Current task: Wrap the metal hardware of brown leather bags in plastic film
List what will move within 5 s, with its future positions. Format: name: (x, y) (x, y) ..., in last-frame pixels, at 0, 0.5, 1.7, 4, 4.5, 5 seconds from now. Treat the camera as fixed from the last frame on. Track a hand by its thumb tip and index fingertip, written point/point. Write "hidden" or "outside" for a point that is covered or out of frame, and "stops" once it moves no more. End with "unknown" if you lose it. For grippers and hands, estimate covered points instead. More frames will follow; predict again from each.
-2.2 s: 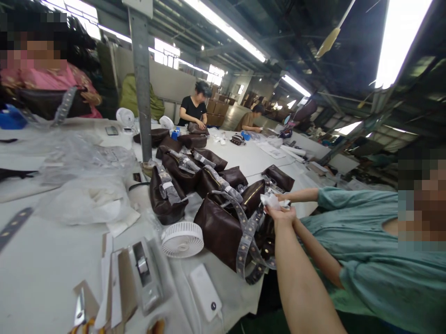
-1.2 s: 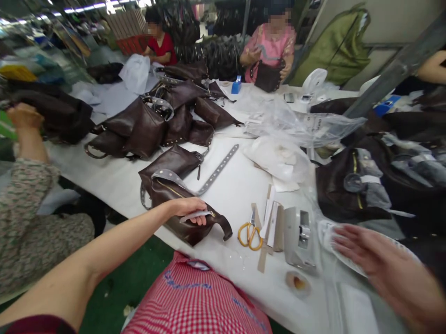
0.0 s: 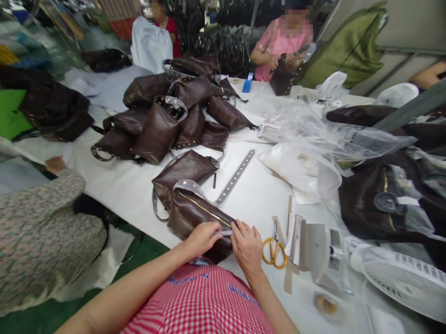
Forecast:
left hand: (220, 236)/(218, 235) (189, 218)/(193, 213) (175, 190)/(178, 188) unknown
right hand: (234, 232)/(230, 222) (231, 239)/(232, 222) (310, 178)/(301, 170) (305, 224)/(299, 225) (300, 195)/(297, 196) (300, 197)/(298, 200)

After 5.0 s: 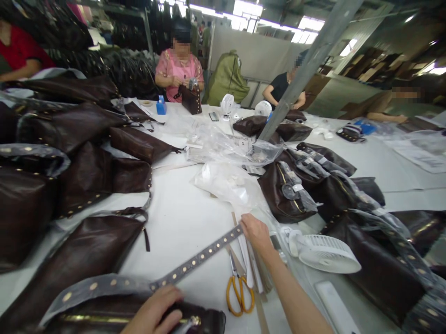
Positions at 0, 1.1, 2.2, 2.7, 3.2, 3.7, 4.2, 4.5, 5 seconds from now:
right hand: (241, 224)/(240, 227) (195, 311)/(196, 308) (247, 321)/(247, 301) outside/(233, 303) outside/(261, 309) outside outside outside outside

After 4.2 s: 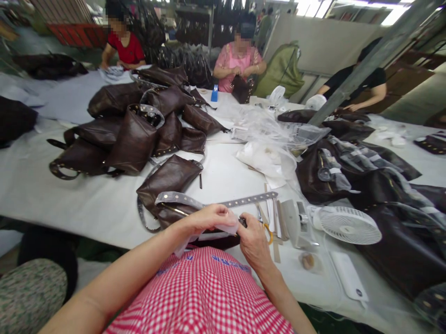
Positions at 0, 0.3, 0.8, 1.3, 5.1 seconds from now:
translucent plastic film strip: (209, 227) (206, 223) (201, 219) (213, 219) hidden
small roll of clear tape: (309, 262) (309, 262) (309, 262) (309, 262) (122, 223)
left hand: (237, 218)/(233, 221) (235, 217)/(228, 217) (224, 206)/(217, 214) (221, 208)/(214, 210) (125, 229)/(128, 231)
right hand: (241, 227)/(230, 213) (236, 229)/(228, 219) (240, 216)/(237, 222) (244, 215)/(245, 210) unknown

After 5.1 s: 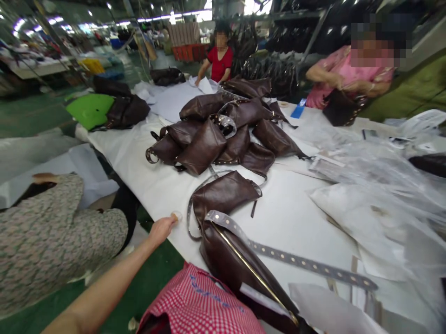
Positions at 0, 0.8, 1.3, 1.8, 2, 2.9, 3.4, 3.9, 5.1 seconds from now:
brown leather bag with studded strap and buckle: hidden hidden (247, 283) (259, 293) (258, 292) (267, 300) (272, 294) (278, 297) (272, 282)
translucent plastic film strip: hidden hidden (294, 314) (306, 313) (308, 304) (289, 312) (296, 311) (299, 309) (297, 298)
small roll of clear tape: (176, 217) (202, 209) stops
left hand: (176, 223)/(177, 226) (197, 216)/(204, 215) (228, 225)/(220, 230) (328, 317)/(334, 324) (319, 292)/(312, 300) (318, 324)/(296, 304) (320, 322)/(301, 304) (320, 318)/(301, 301) (311, 300)/(297, 292)

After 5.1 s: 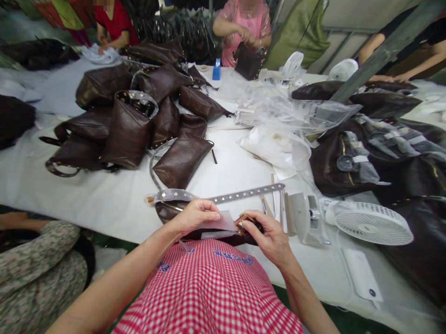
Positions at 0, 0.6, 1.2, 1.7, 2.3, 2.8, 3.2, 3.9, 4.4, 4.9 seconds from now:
translucent plastic film strip: (216, 223) (216, 224) (219, 223) (221, 224) (219, 221) (220, 223) (209, 231) (212, 232) (219, 221) (208, 223)
left hand: (222, 218)/(217, 219) (224, 221)/(219, 220) (227, 219)/(224, 218) (228, 217)/(227, 218) (227, 212)/(226, 215) (230, 216)/(227, 216) (223, 223)/(224, 223) (231, 223)/(238, 197) (229, 231)/(231, 192) (188, 225)/(192, 199)
right hand: (244, 222)/(240, 222) (248, 216)/(245, 214) (242, 219)/(237, 215) (242, 216)/(237, 211) (238, 220)/(231, 207) (238, 227)/(233, 208) (240, 230)/(233, 229) (239, 231)/(232, 226) (240, 228)/(232, 216) (241, 230)/(232, 219)

